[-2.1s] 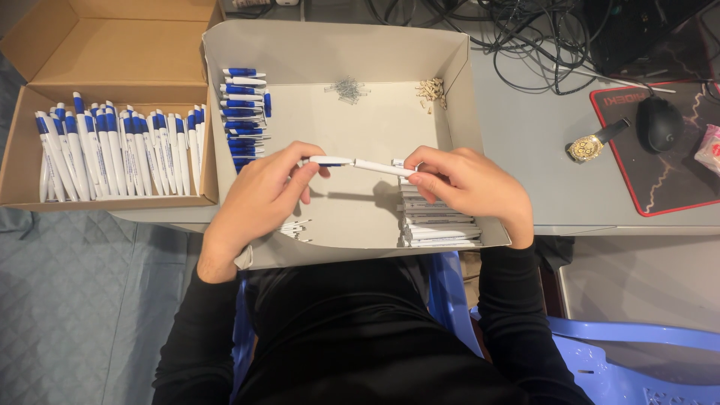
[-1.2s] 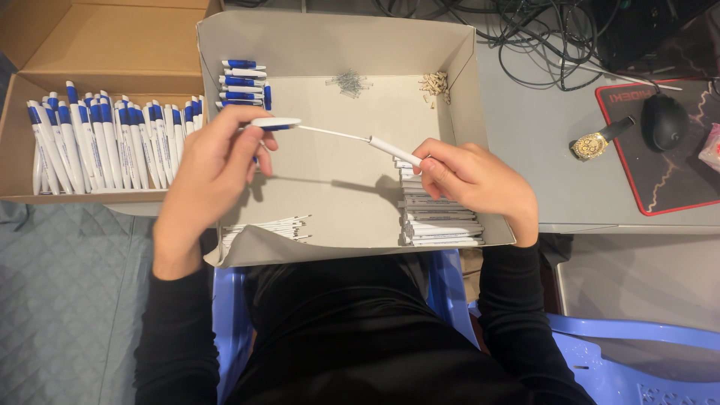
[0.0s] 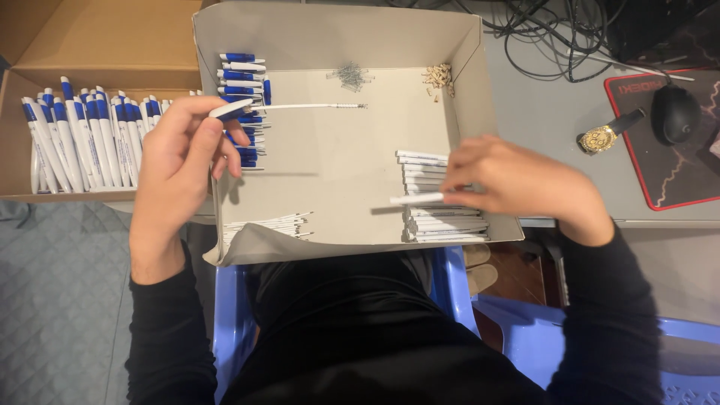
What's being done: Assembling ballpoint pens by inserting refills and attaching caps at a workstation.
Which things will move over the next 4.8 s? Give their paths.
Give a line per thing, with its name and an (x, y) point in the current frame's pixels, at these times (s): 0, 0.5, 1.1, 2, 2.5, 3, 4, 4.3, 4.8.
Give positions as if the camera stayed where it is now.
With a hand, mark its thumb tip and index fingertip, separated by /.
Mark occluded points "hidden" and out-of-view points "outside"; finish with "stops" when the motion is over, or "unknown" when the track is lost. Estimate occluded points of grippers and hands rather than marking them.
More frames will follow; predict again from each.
blue and white pen cap section: (232, 109) (249, 109) (287, 124) (268, 110) (253, 74) (254, 68) (240, 73) stops
thin white ink refill: (311, 106) (325, 105) (351, 122) (428, 68) (452, 52) hidden hidden (362, 154) (345, 166)
small metal spring: (351, 106) (368, 105) hidden hidden hidden hidden hidden hidden (361, 163)
left hand: (215, 121)/(232, 113) (233, 124)/(247, 114) (266, 137)/(278, 131) (251, 120)/(273, 122) (239, 85)/(236, 75) (208, 76)/(220, 75) (300, 112)/(288, 92) (358, 176)/(342, 158) (330, 170)/(311, 181)
right hand: (447, 206)/(444, 196) (462, 219)/(478, 205) (382, 130)/(381, 135) (448, 77)/(431, 87) (512, 75)/(496, 75) (458, 86)/(460, 90) (407, 110)/(425, 118) (377, 152)/(390, 153) (374, 161)/(371, 163)

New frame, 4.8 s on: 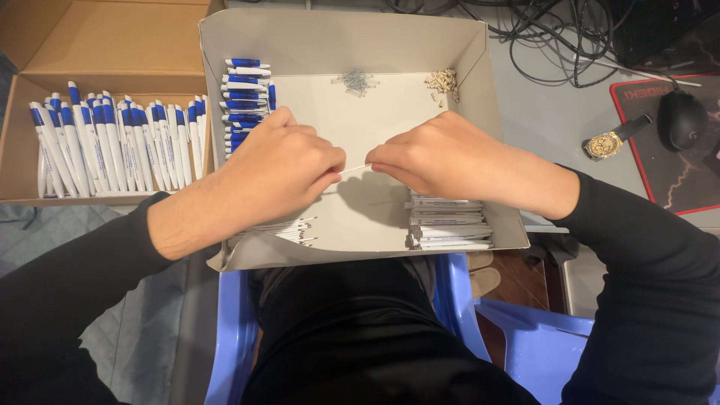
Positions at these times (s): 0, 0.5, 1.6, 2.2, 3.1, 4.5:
thin white ink refill: (353, 169) (306, 208) (278, 221) (278, 221) hidden hidden
white ballpoint pen with blue cap: hidden hidden hidden hidden (200, 99) (372, 183)
left hand: (338, 172)/(319, 183) (291, 208)/(287, 206) (266, 146)/(275, 153) (145, 113)/(150, 110) (199, 106)/(204, 100) (331, 181)/(329, 182)
right hand: (382, 164)/(379, 165) (387, 133)/(390, 126) (396, 62)/(388, 72) (403, 135)/(399, 145) (424, 201)/(416, 202) (431, 190)/(427, 181)

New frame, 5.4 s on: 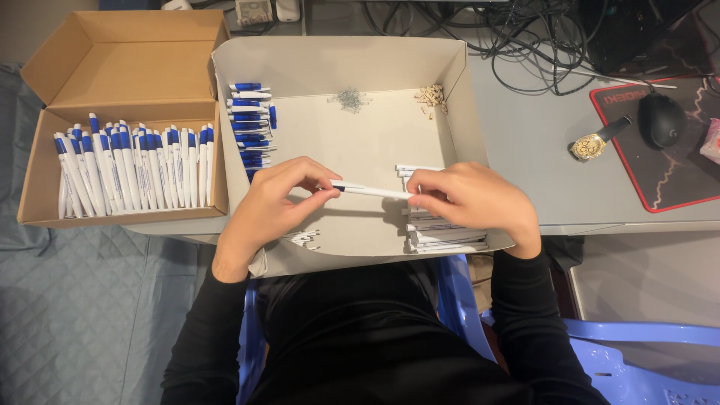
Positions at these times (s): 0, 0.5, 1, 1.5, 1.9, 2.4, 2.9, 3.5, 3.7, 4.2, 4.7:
left hand: (335, 192)/(331, 191) (335, 195)/(341, 176) (336, 198)/(343, 187) (334, 197)/(346, 187) (333, 195)/(346, 186) (335, 196)/(351, 195) (338, 210)/(346, 185) (336, 203)/(345, 188) (336, 202)/(344, 189) (337, 201)/(345, 193) (335, 198)/(343, 198)
right hand: (418, 200)/(419, 200) (428, 172)/(431, 194) (429, 175)/(438, 197) (428, 176)/(436, 198) (427, 176)/(438, 198) (421, 185)/(437, 203) (426, 178)/(441, 201) (426, 179)/(437, 200) (425, 178)/(434, 200) (426, 180)/(428, 198) (423, 188)/(427, 195)

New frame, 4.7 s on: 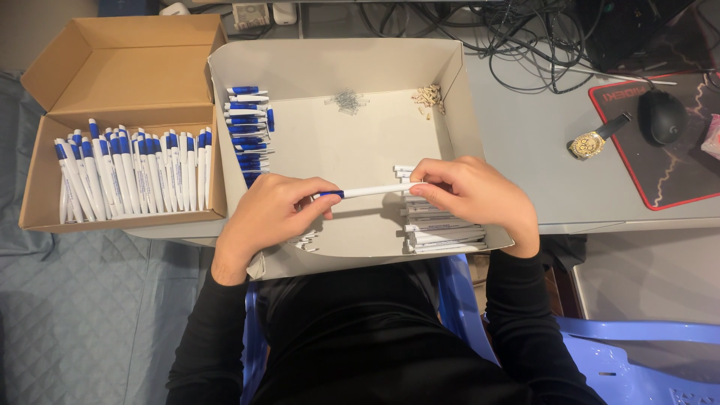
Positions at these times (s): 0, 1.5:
left hand: (332, 199)/(340, 199) (338, 222)/(341, 199)
right hand: (420, 188)/(424, 194) (427, 172)/(434, 199)

